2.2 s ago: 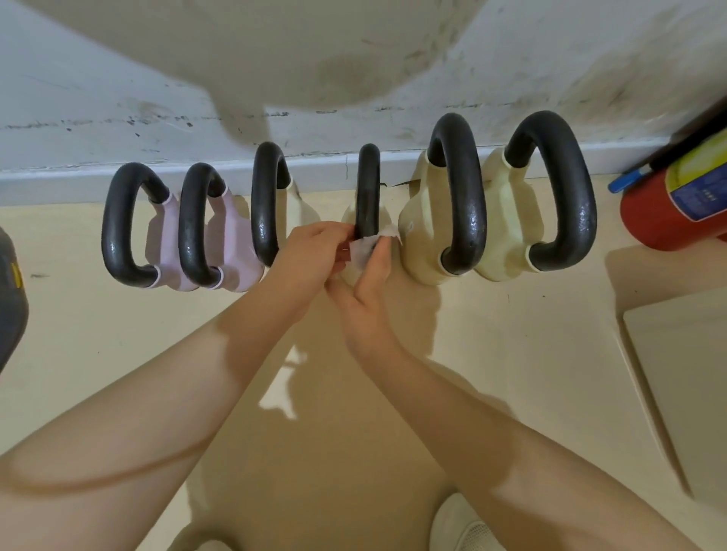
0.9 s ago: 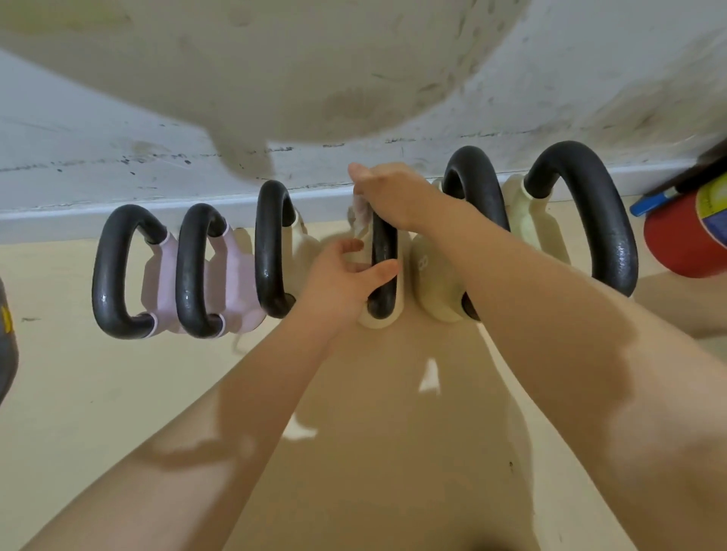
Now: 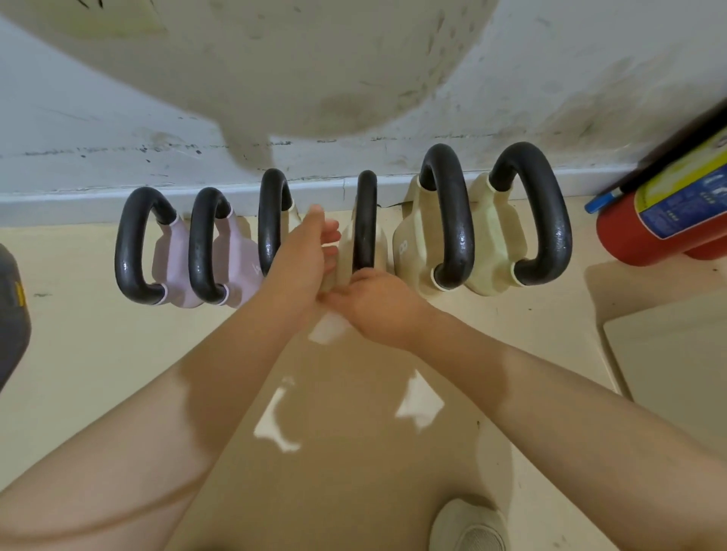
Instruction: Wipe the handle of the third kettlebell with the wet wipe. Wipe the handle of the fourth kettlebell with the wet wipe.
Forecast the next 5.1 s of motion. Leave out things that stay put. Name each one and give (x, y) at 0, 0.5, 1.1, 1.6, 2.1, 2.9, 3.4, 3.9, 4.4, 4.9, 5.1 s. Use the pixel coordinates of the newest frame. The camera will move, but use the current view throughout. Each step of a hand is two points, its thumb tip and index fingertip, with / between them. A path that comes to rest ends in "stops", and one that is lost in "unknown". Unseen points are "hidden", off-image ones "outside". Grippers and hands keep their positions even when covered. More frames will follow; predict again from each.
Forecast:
white wet wipe: (444, 241) (510, 271) (471, 208) (451, 188) (459, 225) (471, 257) (443, 262) (419, 265) (448, 214) (450, 208) (460, 209)
left hand: (317, 206)/(345, 224) (463, 225)/(456, 221) (452, 207)/(456, 213) (452, 204)/(448, 200) (453, 204)/(447, 210) (457, 200)/(429, 193) (419, 219)/(424, 220) (435, 224)/(449, 238) (420, 190)/(455, 220) (445, 213)/(466, 221) (459, 185)/(464, 200)
right hand: (351, 309)/(330, 304) (517, 239)/(495, 252) (497, 189)/(474, 195) (457, 184)/(440, 190) (457, 224)/(446, 217) (443, 266)/(455, 229) (434, 246)/(446, 251) (443, 300)/(435, 279) (447, 226)/(432, 192) (458, 198)/(436, 203) (462, 206)/(455, 196)

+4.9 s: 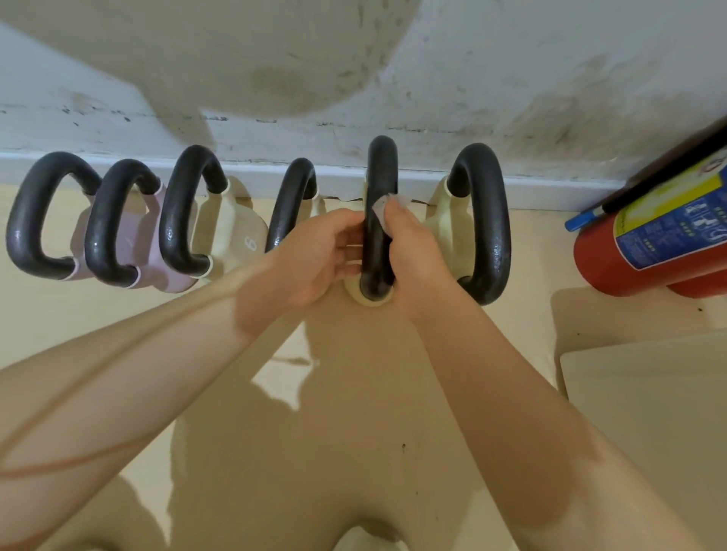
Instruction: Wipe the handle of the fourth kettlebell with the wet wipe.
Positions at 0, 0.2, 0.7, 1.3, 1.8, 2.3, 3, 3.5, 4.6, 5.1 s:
white wet wipe: (384, 210) (396, 213) (385, 217) (376, 169) (371, 137) (372, 138) (357, 169) (364, 187) (360, 216) (374, 288)
left hand: (369, 215)/(393, 227) (388, 184)/(398, 202) (383, 199)/(395, 204) (367, 225)/(378, 218) (382, 203)/(393, 208) (397, 209)/(398, 206) (402, 252)/(393, 219) (402, 245)/(383, 184) (339, 221)/(380, 226) (332, 228)/(373, 246)
right hand: (388, 200)/(373, 203) (394, 209)/(395, 197) (383, 219)/(382, 189) (384, 143)/(365, 125) (379, 139)/(358, 121) (383, 130)/(365, 131) (360, 139)/(352, 159) (389, 153)/(356, 175) (361, 234)/(355, 221) (369, 299)/(352, 278)

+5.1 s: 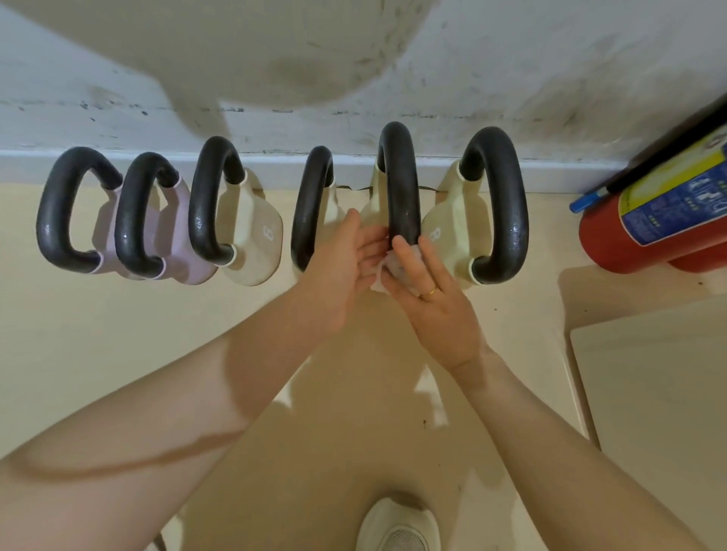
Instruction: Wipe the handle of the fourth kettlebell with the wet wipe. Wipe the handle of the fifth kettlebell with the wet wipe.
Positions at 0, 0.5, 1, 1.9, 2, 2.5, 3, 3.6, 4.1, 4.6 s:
white wet wipe: (396, 268) (429, 253) (365, 247) (493, 266) (513, 262) (657, 203) (516, 172) (506, 156) (491, 133) (505, 148)
left hand: (358, 211)/(395, 227) (357, 216)/(397, 236) (336, 209)/(382, 233) (497, 233)/(487, 242) (493, 250)/(494, 247) (532, 170)/(505, 154) (535, 204)/(520, 185) (529, 217)/(523, 189) (529, 246)/(514, 214) (527, 249)/(517, 213)
right hand: (392, 279)/(375, 259) (374, 258)/(375, 254) (389, 262)/(372, 230) (516, 229)/(487, 231) (560, 223)/(501, 230) (652, 202)/(658, 193) (532, 173)/(521, 162) (508, 150)/(498, 132) (506, 128)/(478, 141) (513, 145)/(498, 134)

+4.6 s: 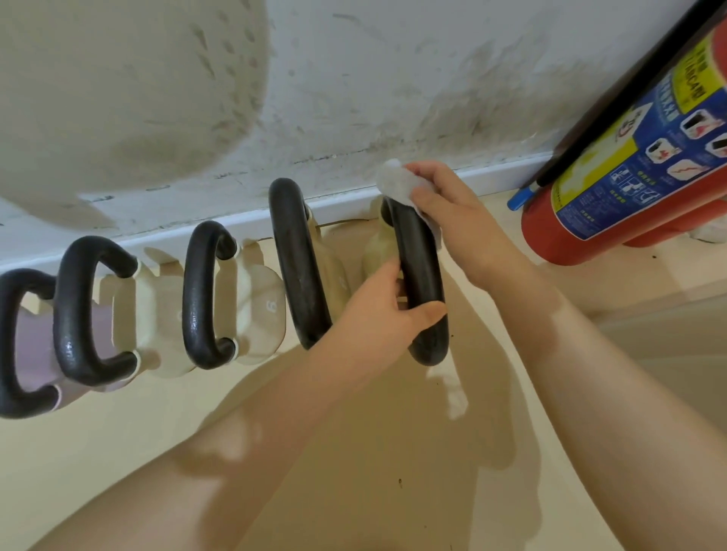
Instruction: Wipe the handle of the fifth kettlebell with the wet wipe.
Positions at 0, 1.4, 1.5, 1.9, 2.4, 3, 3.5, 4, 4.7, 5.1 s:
white wet wipe: (403, 187) (404, 267) (404, 272) (418, 278) (429, 202) (432, 288) (392, 261) (392, 290) (296, 252) (305, 305)
left hand: (447, 301)/(433, 256) (383, 241)/(406, 248) (381, 248)/(409, 261) (392, 267)/(413, 262) (415, 302)/(448, 292) (405, 289)/(444, 282) (357, 289)/(398, 291) (360, 334)/(392, 331) (254, 344)/(266, 334) (229, 352)/(284, 329)
right hand: (410, 183)/(392, 174) (396, 320)/(393, 287) (403, 333)/(388, 288) (404, 304)/(431, 241) (425, 216)/(392, 235) (408, 308)/(444, 260) (434, 270)/(405, 232) (409, 308)/(412, 305) (322, 300)/(277, 263) (311, 363)/(292, 327)

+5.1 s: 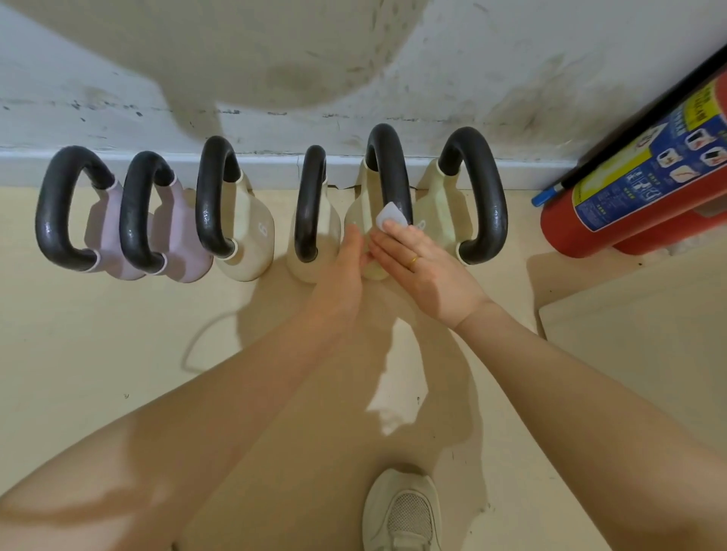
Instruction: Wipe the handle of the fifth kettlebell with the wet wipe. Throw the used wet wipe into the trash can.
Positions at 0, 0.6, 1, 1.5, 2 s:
white wet wipe: (391, 218) (437, 270) (601, 188) outside hidden
left hand: (353, 224)/(377, 230) (443, 252)/(438, 238) (590, 185)/(613, 204) outside outside
right hand: (388, 263)/(372, 238) (459, 227)/(446, 229) (596, 188)/(624, 157) outside outside

